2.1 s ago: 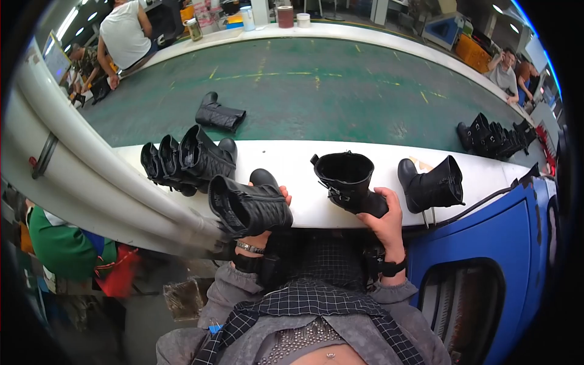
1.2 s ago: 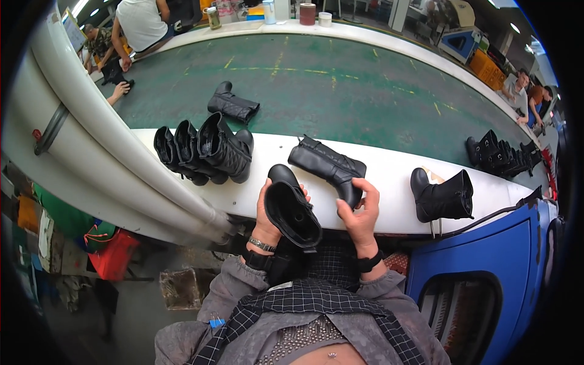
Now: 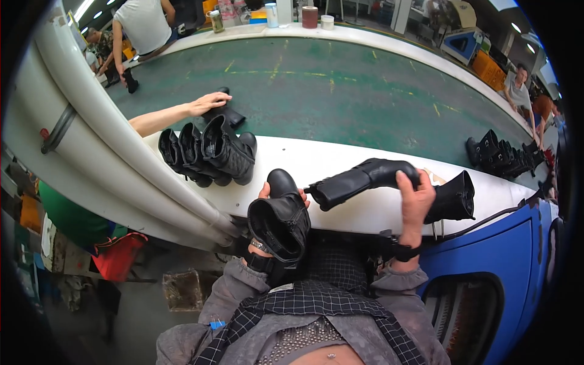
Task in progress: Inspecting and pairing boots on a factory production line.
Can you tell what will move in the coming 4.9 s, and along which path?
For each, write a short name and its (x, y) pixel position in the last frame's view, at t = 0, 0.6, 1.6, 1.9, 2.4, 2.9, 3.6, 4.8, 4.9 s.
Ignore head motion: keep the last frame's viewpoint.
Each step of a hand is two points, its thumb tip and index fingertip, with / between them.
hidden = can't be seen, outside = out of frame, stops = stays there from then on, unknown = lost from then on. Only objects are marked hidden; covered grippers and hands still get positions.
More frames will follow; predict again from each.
black quilted buckle boot: (280, 217) (294, 216) (291, 167) (292, 172) (300, 175) (303, 176) (301, 172) (317, 168) (317, 156)
black quilted buckle boot: (363, 181) (346, 208) (355, 177) (356, 174) (358, 177) (360, 179) (360, 178) (371, 179) (382, 179)
left hand: (263, 184)/(298, 190) (269, 185)/(301, 191) (267, 194)/(287, 186) (274, 198)/(288, 189) (282, 200)/(294, 193) (284, 200)/(299, 195) (287, 204)/(297, 193) (287, 186)/(305, 174) (278, 162)/(298, 157)
right hand: (400, 173)/(406, 169) (351, 186)/(362, 178) (366, 208)/(356, 192) (361, 204)/(352, 196) unknown

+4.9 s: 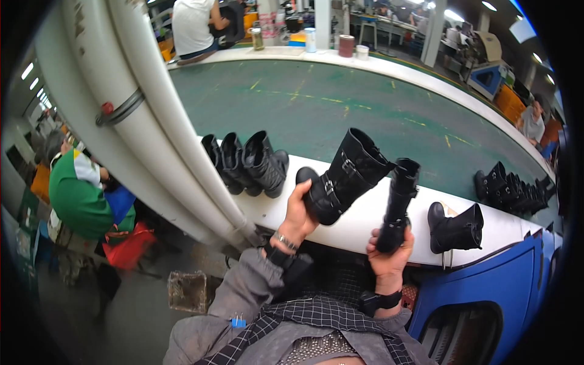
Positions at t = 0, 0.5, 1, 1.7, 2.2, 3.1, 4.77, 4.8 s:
black quilted buckle boot: (345, 178) (294, 165) (285, 171) (286, 177) stops
black quilted buckle boot: (399, 205) (412, 211) (427, 213) (427, 233) stops
left hand: (308, 180)/(326, 178) (280, 182)/(308, 189) (268, 192)/(289, 196) (299, 209)/(309, 212) (310, 207)/(322, 211) (302, 202)/(316, 201) stops
right hand: (412, 227)/(385, 223) (419, 229)/(393, 226) (431, 235)/(419, 222) (417, 262)/(425, 255) (434, 258)/(443, 247) (448, 250)/(455, 247) (390, 257)/(401, 253) (388, 257)/(398, 252)

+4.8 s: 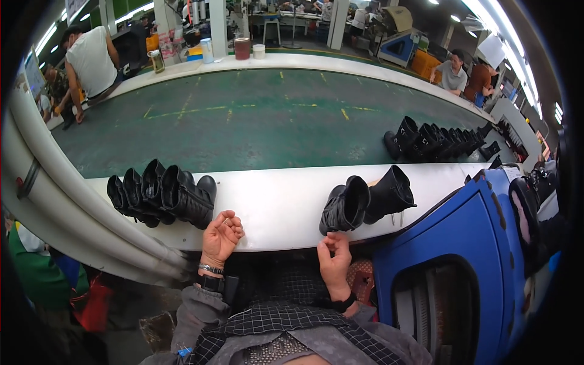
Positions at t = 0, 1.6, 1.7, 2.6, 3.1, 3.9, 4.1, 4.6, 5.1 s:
black quilted buckle boot: (345, 206) (375, 199) stops
left hand: (219, 216)/(232, 213) (224, 218)/(236, 216) (225, 218)/(237, 215) (232, 218)/(238, 216) (223, 220)/(232, 217) stops
right hand: (319, 245)/(329, 236) (338, 189)/(352, 181) (339, 189)/(353, 180) (313, 211)/(312, 209) (308, 215)/(308, 214) unknown

